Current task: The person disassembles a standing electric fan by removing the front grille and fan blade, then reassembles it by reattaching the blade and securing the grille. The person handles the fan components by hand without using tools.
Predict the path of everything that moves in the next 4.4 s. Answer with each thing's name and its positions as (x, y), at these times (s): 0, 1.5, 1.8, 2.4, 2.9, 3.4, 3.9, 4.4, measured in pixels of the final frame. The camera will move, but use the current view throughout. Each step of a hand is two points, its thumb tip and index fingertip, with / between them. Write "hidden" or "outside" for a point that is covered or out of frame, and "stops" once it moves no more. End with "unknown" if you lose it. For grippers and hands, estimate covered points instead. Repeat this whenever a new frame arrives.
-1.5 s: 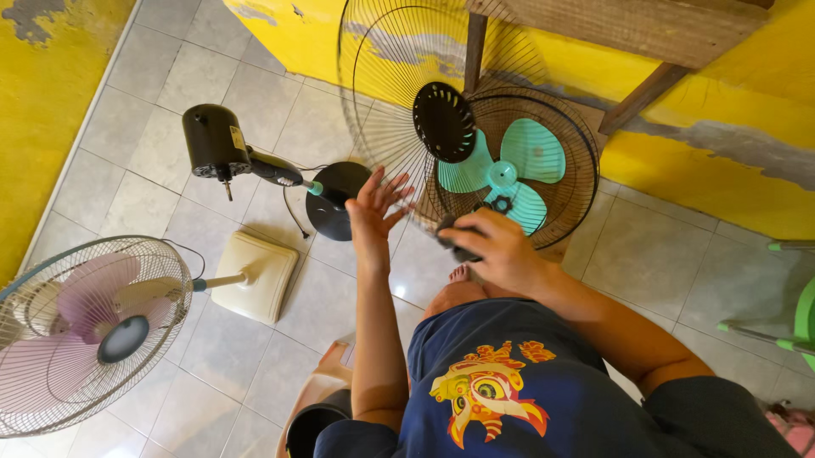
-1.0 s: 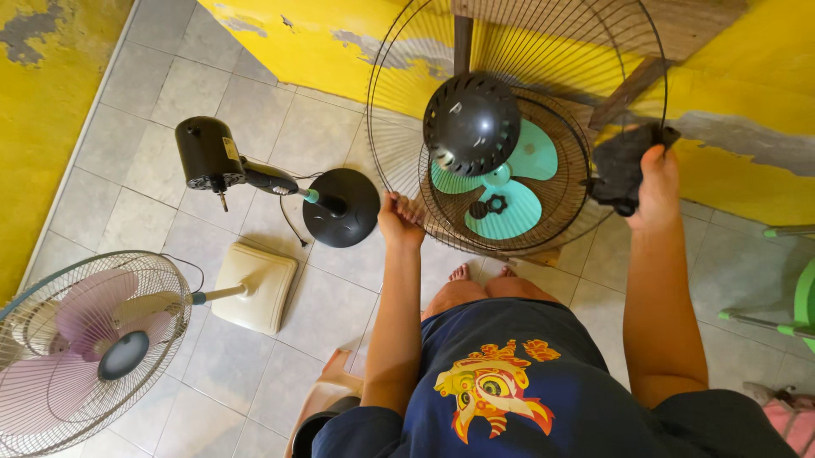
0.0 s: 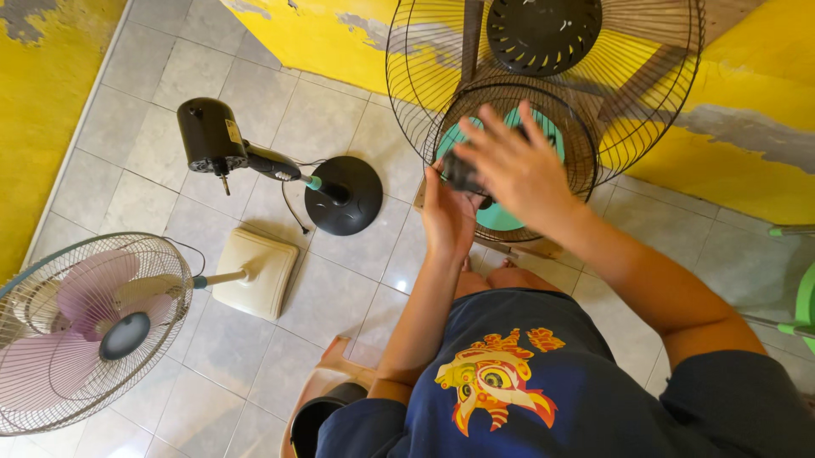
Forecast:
black wire fan grille with solid center cap: (544, 38) (483, 154) (486, 148) (493, 150) (491, 148) (496, 148) (504, 146) (496, 146)
dark gray and yellow cleaning cloth: (463, 172) (423, 216) (442, 200) (429, 219) (465, 162) (455, 211) (446, 213) (502, 149)
left hand: (428, 168)/(450, 153) (392, 201)/(415, 200) (413, 194)/(426, 190) (404, 208)/(433, 197) (416, 204)/(448, 195) (416, 196)/(443, 191) (436, 203)/(444, 197) (452, 211)/(461, 213)
right hand: (476, 173)/(461, 144) (436, 235)/(420, 209) (450, 205)/(441, 181) (440, 236)/(425, 214) (466, 166)/(466, 146) (465, 239)/(452, 203) (461, 231)/(440, 199) (495, 155)/(503, 131)

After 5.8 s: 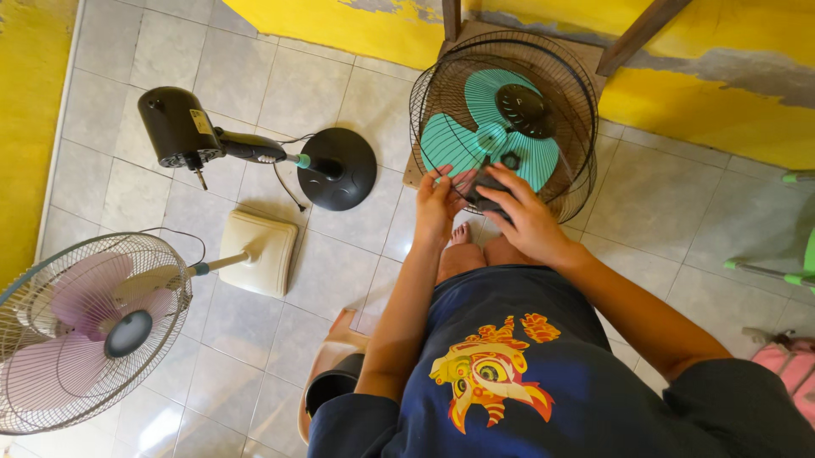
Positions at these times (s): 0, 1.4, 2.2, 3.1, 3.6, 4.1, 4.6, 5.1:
dark gray and yellow cleaning cloth: (488, 192) (527, 111) (507, 181) (485, 155) (527, 108) (469, 182) (484, 195) (494, 137)
left hand: (443, 176)/(449, 167) (490, 198)/(507, 203) (461, 182)/(465, 160) (461, 190)/(462, 183) (465, 192)/(467, 188) (440, 185)/(478, 182) (444, 183)/(448, 174) (430, 181)/(459, 183)
right hand: (486, 215)/(481, 188) (517, 117)/(516, 101) (513, 210)/(500, 178) (482, 179)/(480, 152) (523, 123)/(517, 103) (473, 214)/(460, 183) (494, 222)/(472, 204) (506, 155)/(486, 132)

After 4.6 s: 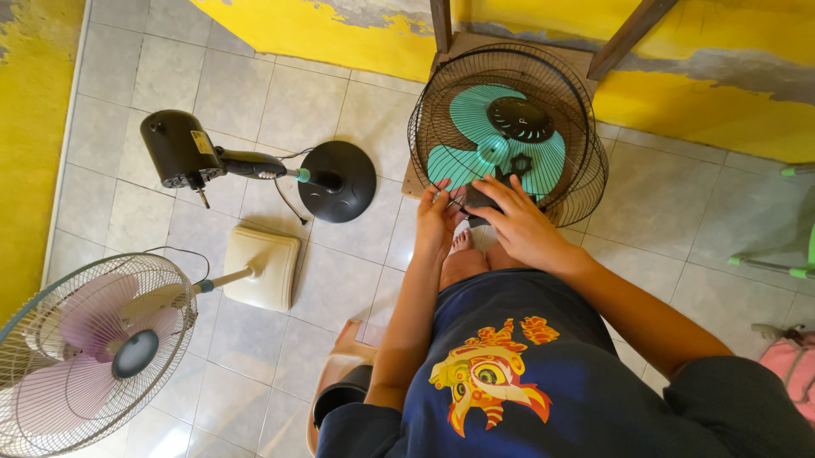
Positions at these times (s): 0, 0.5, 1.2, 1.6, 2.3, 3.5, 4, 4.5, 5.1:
black wire fan grille with solid center cap: (514, 125) (508, 122) (510, 120) (517, 127) (515, 123) (499, 114) (517, 126) stops
dark gray and yellow cleaning cloth: (481, 200) (489, 142) (490, 139) (466, 182) (471, 200) (505, 119) (481, 181) (457, 209) (475, 167)
left hand: (442, 190)/(447, 180) (429, 189)/(457, 189) (419, 191)/(467, 193) (430, 194)/(477, 192) (446, 191)/(458, 187) (427, 189)/(478, 191) (428, 193)/(475, 192) (429, 185)/(463, 183) (427, 192)/(481, 189)
right hand: (493, 226)/(470, 209) (502, 159)/(481, 138) (489, 155)/(482, 136) (468, 203)/(461, 172) (485, 226)/(468, 198) (500, 133)/(496, 112) (484, 222)/(469, 176) (475, 230)/(455, 208) (481, 190)/(471, 161)

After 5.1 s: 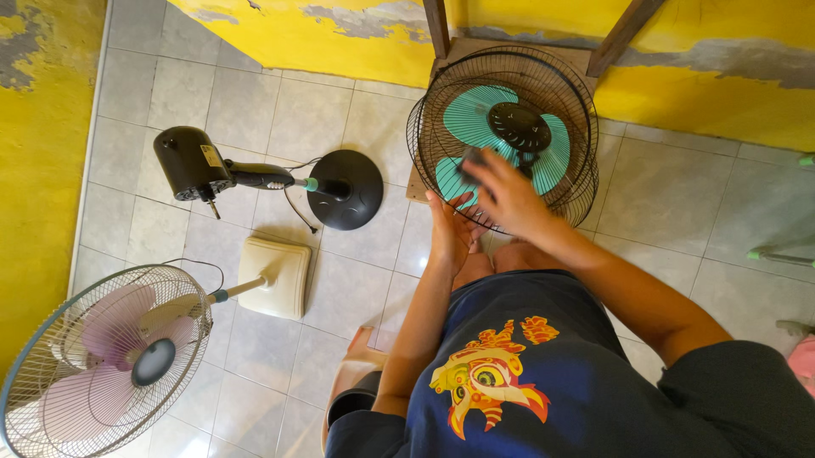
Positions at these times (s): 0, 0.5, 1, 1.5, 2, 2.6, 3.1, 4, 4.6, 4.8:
black wire fan grille with solid center cap: (513, 130) (511, 120) (515, 125) (510, 125) (503, 122) (495, 130) (470, 117) (493, 104) (539, 98) (554, 105)
dark gray and yellow cleaning cloth: (472, 167) (497, 139) (480, 195) (466, 180) (453, 186) (506, 165) (492, 121) (508, 54) (483, 117) (471, 126)
left hand: (426, 193)/(480, 188) (431, 193)/(481, 195) (429, 182)/(459, 180) (425, 191)/(459, 185) (436, 196)/(447, 186) (394, 199)/(420, 208) (359, 201)/(388, 218) (370, 185)/(398, 202) (401, 169)/(433, 189) (410, 166)/(440, 188)
right hand: (479, 190)/(468, 161) (489, 158)/(489, 125) (490, 230)/(472, 192) (471, 201)/(462, 174) (457, 202)/(450, 179) (507, 180)/(506, 157) (502, 135)/(495, 117) (505, 82)/(504, 56) (488, 144)/(478, 127) (483, 138)/(469, 135)

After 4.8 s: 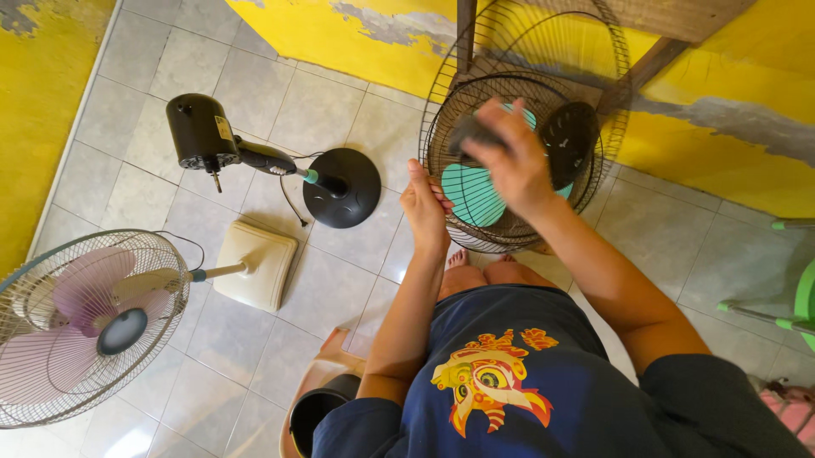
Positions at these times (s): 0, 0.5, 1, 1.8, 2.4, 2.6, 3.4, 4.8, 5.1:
black wire fan grille with solid center cap: (553, 132) (559, 137) (519, 161) (508, 169) (489, 185) (500, 174) (500, 171) (463, 154) (453, 137)
dark gray and yellow cleaning cloth: (475, 136) (484, 133) (611, 47) (613, 85) (509, 135) (602, 70) (606, 94) (559, 150) (491, 145)
left hand: (410, 165)/(435, 192) (432, 160)/(452, 191) (472, 163)/(456, 195) (420, 172)/(410, 195) (483, 155)/(466, 166) (441, 168)/(431, 183) (419, 179)/(409, 193) (401, 230)/(397, 204) (391, 229)/(378, 200)
right hand: (484, 150)/(472, 144) (486, 146)/(481, 143) (592, 55)/(601, 40) (625, 61)/(633, 63) (499, 126)/(527, 114) (598, 52)/(619, 48) (614, 62)/(622, 66) (564, 126)/(575, 121) (488, 160)/(499, 132)

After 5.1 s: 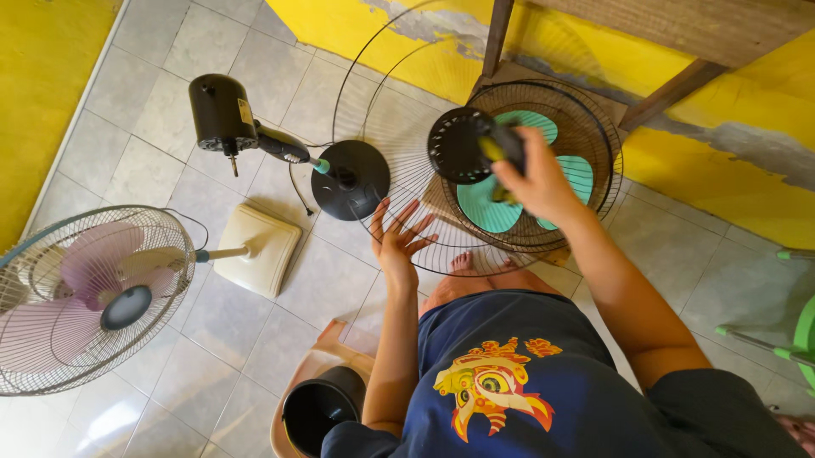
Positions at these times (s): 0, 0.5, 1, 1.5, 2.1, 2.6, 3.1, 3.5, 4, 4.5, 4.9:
black wire fan grille with solid center cap: (463, 142) (504, 133) (506, 149) (527, 150) (518, 161) (483, 142) (459, 140) (443, 162) (483, 168) (486, 166) (461, 169)
dark gray and yellow cleaning cloth: (502, 153) (483, 163) (550, 76) (457, 158) (560, 59) (495, 215) (424, 219) (510, 191) (568, 231) (564, 238) (539, 253)
left hand: (397, 231)/(386, 201) (417, 233)/(404, 199) (416, 230)/(406, 192) (428, 229)/(423, 192) (420, 224)/(417, 184) (403, 218)/(393, 187) (374, 211)/(374, 191) (367, 213)/(369, 202) (406, 190)/(411, 184) (406, 179)/(413, 173) (380, 198)/(385, 194)
right hand: (497, 167)/(511, 140) (486, 177)/(487, 155) (558, 104)/(555, 81) (471, 166)/(461, 157) (563, 83)/(560, 61) (494, 236)/(492, 219) (437, 239)/(425, 221) (520, 195)/(524, 181) (564, 220)/(578, 211) (571, 213)/(575, 217) (535, 234)/(554, 239)

